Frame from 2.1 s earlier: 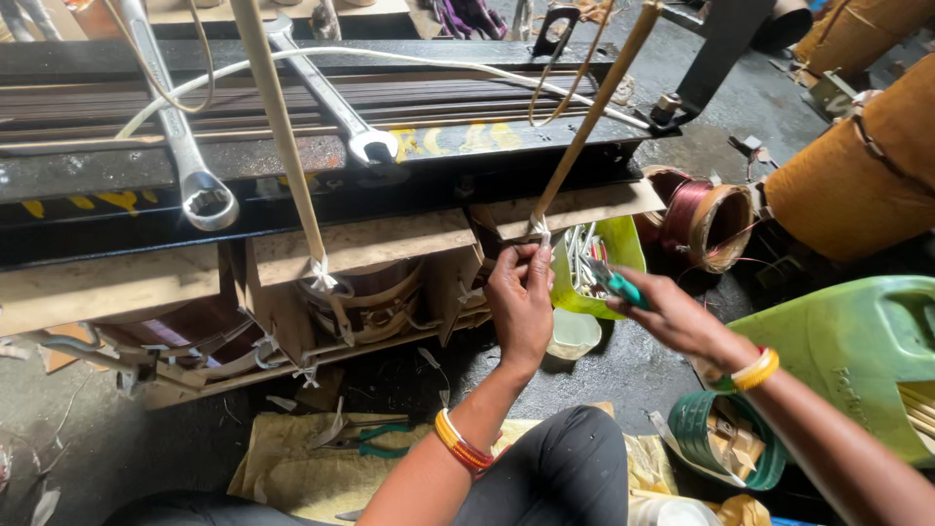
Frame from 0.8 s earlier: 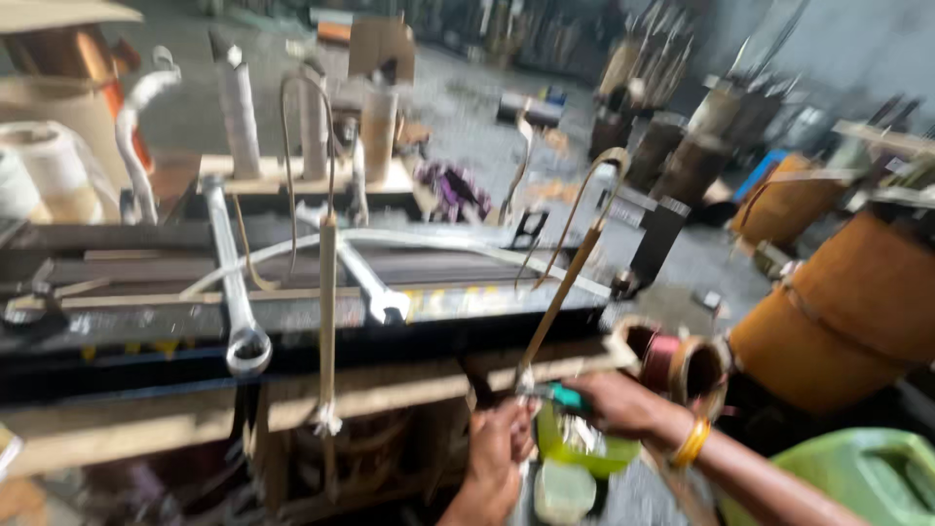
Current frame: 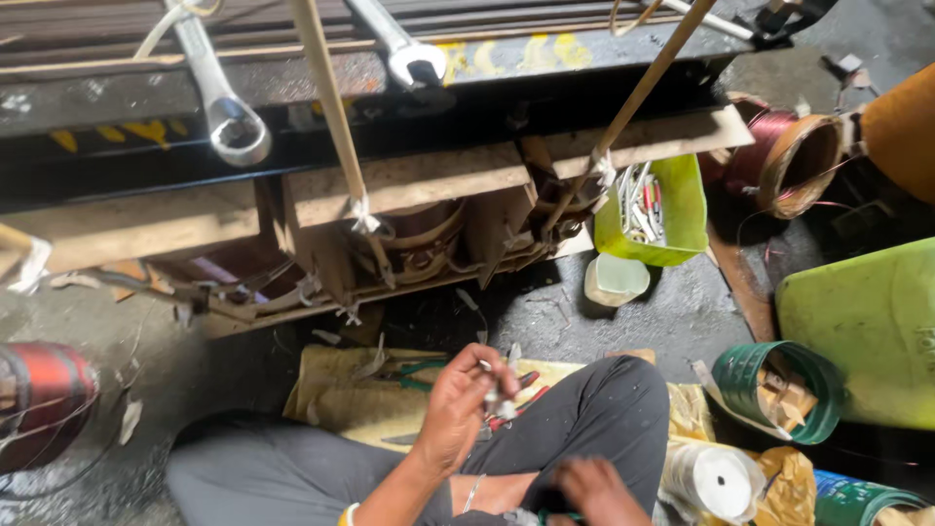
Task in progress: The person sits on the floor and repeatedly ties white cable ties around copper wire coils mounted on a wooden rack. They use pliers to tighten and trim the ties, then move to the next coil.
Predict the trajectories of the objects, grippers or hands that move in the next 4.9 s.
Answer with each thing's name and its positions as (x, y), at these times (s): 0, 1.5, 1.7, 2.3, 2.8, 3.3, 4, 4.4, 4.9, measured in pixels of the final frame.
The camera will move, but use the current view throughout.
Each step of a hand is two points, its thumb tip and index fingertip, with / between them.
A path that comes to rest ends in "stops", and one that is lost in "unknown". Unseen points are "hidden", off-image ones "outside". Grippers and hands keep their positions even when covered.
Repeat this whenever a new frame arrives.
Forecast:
white cloth tie strip: (500, 402) (485, 270) (488, 285) (468, 298) (490, 268) (486, 271) (498, 295) (478, 275) (483, 278)
left hand: (497, 380)/(498, 375) (476, 308)/(475, 309) (450, 283)/(450, 279) (482, 249)/(477, 250) (492, 279)/(490, 260) (484, 284)/(473, 274) (489, 277)/(488, 289) (481, 283)/(480, 286) (482, 294)/(477, 283)
right hand: (547, 452)/(546, 421) (491, 279)/(483, 278) (484, 275)/(479, 272) (481, 268)/(470, 257) (494, 280)/(493, 261) (497, 295)/(493, 281) (503, 307)/(497, 303) (486, 278)/(481, 278) (491, 280)/(486, 282)

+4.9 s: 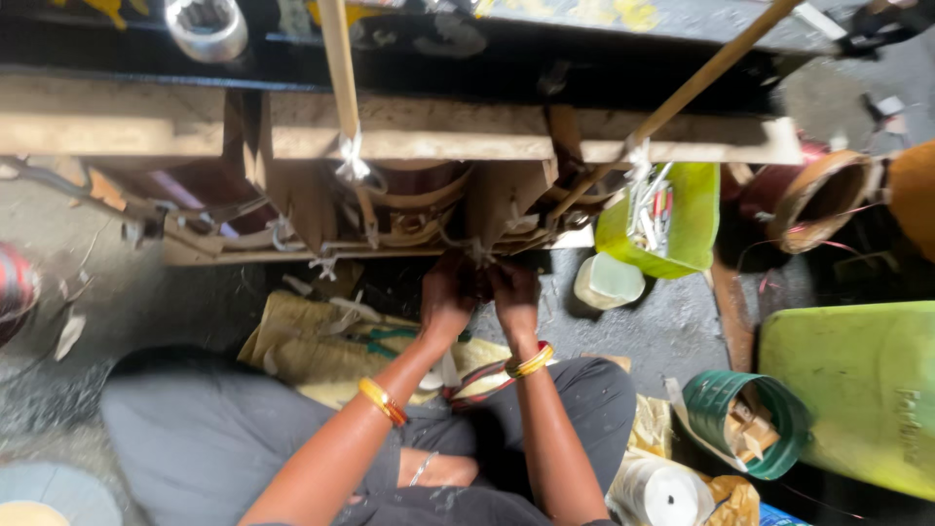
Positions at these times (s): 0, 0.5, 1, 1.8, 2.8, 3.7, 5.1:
white cloth tie strip: (479, 257) (464, 254) (471, 257) (463, 243) (480, 265) (469, 260) (487, 259)
left hand: (475, 275)/(472, 262) (439, 257)/(445, 257) (472, 279)/(475, 260) (467, 260)/(466, 252) (468, 274)/(468, 267) (463, 279)/(461, 272) (492, 263)/(478, 240)
right hand: (486, 261)/(480, 262) (514, 248)/(509, 249) (487, 275)/(479, 268) (480, 266)/(461, 251) (479, 284)/(472, 282) (502, 315)/(492, 306) (544, 452)/(555, 433)

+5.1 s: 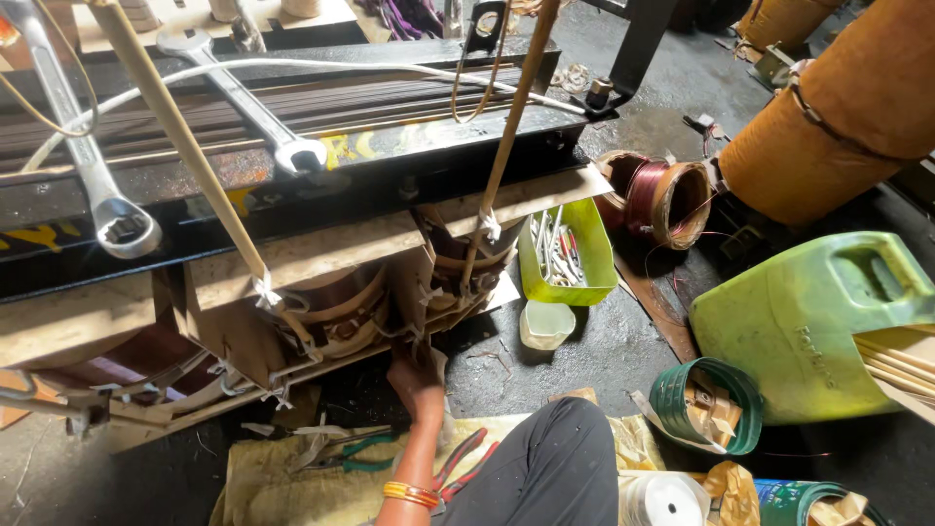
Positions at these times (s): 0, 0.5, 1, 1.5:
green-handled cutting pliers: hidden (485, 380) (479, 367) (446, 371)
white cloth tie strip: (419, 339) (408, 344) (412, 348) (407, 354)
left hand: (424, 340)/(406, 327) (417, 333)/(390, 333) (423, 365)/(410, 341) (411, 371)/(414, 367)
right hand: (535, 493)/(539, 472) (483, 396)/(492, 384) (497, 382)/(492, 374) (444, 386)/(437, 364)

